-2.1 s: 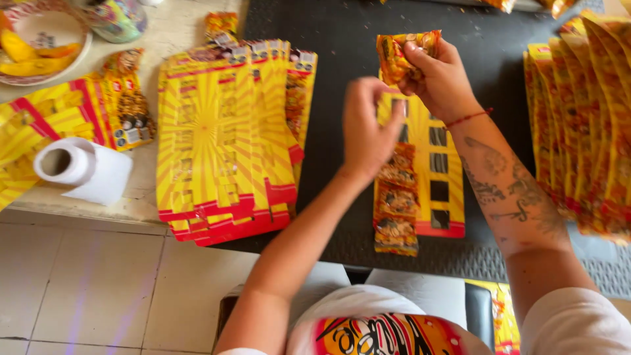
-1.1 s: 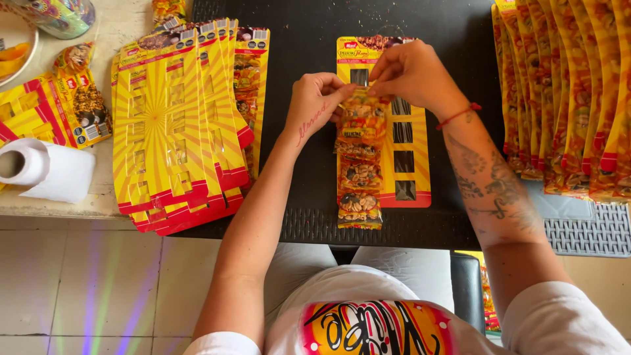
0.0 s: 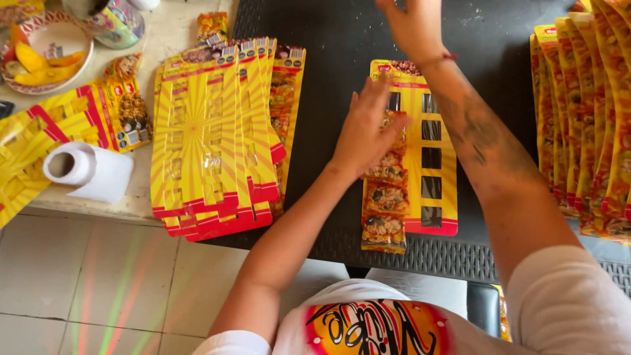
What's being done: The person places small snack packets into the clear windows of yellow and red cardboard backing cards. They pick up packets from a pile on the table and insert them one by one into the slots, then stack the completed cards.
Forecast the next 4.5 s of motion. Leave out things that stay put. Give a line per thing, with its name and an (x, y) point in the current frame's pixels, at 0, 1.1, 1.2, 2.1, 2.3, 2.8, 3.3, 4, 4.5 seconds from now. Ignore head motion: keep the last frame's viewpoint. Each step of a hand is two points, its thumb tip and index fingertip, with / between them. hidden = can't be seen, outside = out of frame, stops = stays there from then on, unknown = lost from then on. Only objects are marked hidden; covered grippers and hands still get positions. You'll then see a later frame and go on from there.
orange snack packet: hidden (405, 96) (397, 109) (389, 96) stops
orange snack packet: hidden hidden hidden hidden outside (390, 87) (445, 190) (427, 221) (424, 209)
left hand: (408, 119)/(391, 76) (371, 93)/(361, 90) (375, 102)/(363, 96) (441, 179)/(436, 125) (438, 190)/(440, 137) (395, 94)/(400, 87) (447, 174)/(448, 171) (430, 196)/(426, 194) (423, 160)/(418, 164)

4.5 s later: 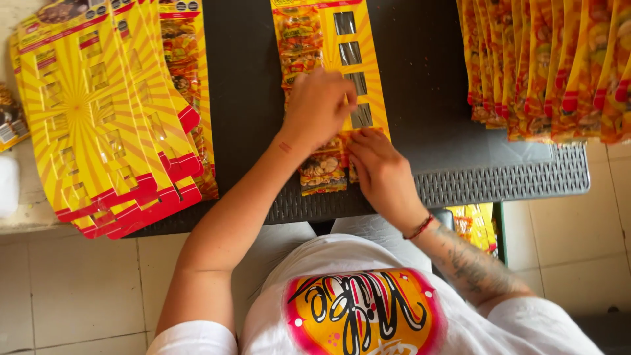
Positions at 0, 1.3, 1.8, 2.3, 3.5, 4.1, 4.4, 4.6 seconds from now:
orange snack packet: hidden (392, 10) (364, 74) (358, 113) (360, 121) stops
orange snack packet: hidden hidden hidden hidden hidden outside (374, 55) (370, 45)
left hand: (354, 101)/(349, 106) (383, 89)/(376, 75) (349, 74)/(342, 40) (343, 89)/(339, 93) unknown
right hand: (352, 154)/(349, 145) (399, 10)/(403, 2) (366, 58)/(374, 51) (361, 93)/(366, 83) (351, 63)/(357, 58) (380, 35)/(378, 26) (380, 37)/(379, 30) (362, 57)/(385, 29)

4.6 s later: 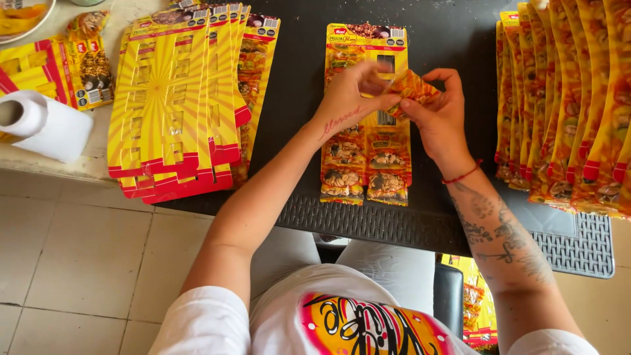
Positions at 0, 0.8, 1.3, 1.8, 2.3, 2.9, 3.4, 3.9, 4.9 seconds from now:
orange snack packet: (411, 93) (384, 139) (383, 130) (381, 132) (390, 127) stops
orange snack packet: hidden hidden hidden hidden outside (404, 60) (402, 85) (387, 114) (386, 102)
left hand: (399, 94)/(389, 66) (380, 114)/(378, 117) (370, 89)/(372, 92) outside outside (401, 41)/(400, 34) (398, 67)/(397, 73) (383, 91)/(375, 91) outside
right hand: (401, 103)/(426, 84) (397, 117)/(411, 104) (383, 105)/(382, 106) (375, 120)/(369, 101) (382, 114)/(382, 96) (389, 101)/(427, 59) (401, 101)/(413, 81) (401, 94)/(404, 95) (400, 70)/(398, 73)

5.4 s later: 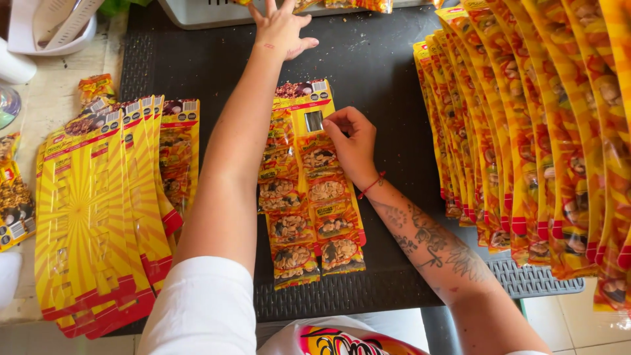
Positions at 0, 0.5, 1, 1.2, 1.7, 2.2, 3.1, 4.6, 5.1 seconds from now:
yellow and red backing card: (304, 168) (304, 168) (304, 168) (304, 168) (304, 168) (304, 168) (304, 168) (195, 140) (168, 177)
stack of empty yellow backing cards: (102, 215) (102, 215) (102, 215) (102, 215) (102, 215) (102, 215) (80, 227) hidden outside
orange snack packet: hidden outside (320, 112) (298, 119) (296, 156) (296, 135) outside stops
left hand: (318, 41)/(311, 17) (307, 30)/(303, 6) (315, 82)/(311, 87) (308, 90)/(293, 98) (309, 117)/(308, 116) (303, 108)/(294, 104) (174, 296)/(107, 264) unknown
right hand: (325, 120)/(327, 125) (324, 117)/(328, 118) (319, 107)/(322, 105) (312, 107)/(313, 104) (320, 114)/(326, 112) (313, 101)/(315, 98) (322, 153)/(333, 125) (204, 98)/(207, 86) (189, 132)/(202, 124)

